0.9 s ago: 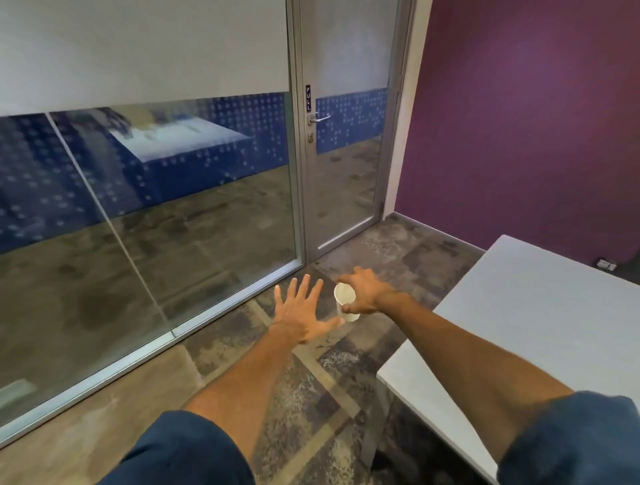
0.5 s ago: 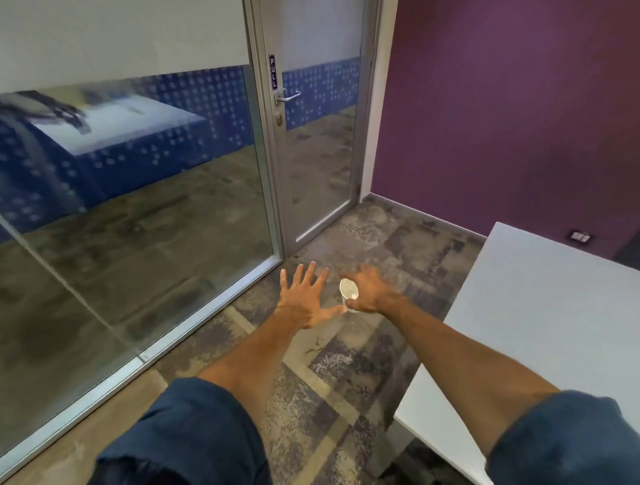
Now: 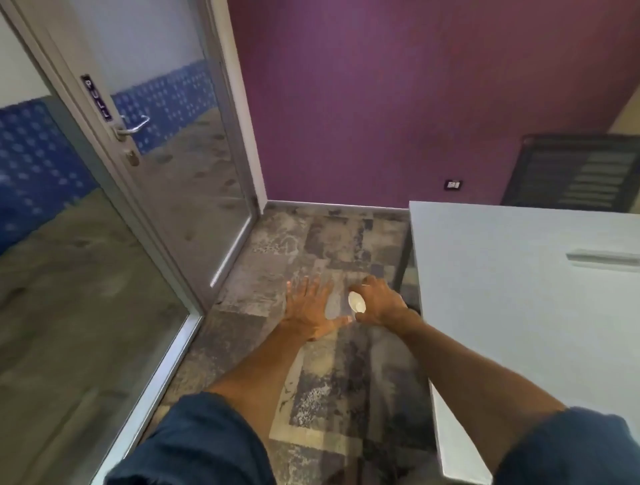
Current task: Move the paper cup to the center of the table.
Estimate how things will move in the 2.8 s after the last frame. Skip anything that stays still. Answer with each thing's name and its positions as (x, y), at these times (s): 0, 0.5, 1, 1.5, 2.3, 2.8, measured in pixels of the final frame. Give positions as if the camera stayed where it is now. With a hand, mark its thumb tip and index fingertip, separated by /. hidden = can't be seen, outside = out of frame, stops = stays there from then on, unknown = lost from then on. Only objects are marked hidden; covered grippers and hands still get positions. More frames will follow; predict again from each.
white paper cup: (358, 303) (415, 275) (483, 269) (530, 260) (553, 257) (552, 251)
left hand: (350, 316)/(329, 274) (392, 278)/(391, 247) (456, 263)/(459, 238) (496, 248)/(505, 230) (503, 243)/(512, 231) (507, 239)/(512, 226)
right hand: (353, 317)/(350, 287) (405, 282)/(416, 260) (473, 275)/(486, 257) (521, 263)/(537, 250) (545, 258)/(560, 250) (541, 250)/(563, 244)

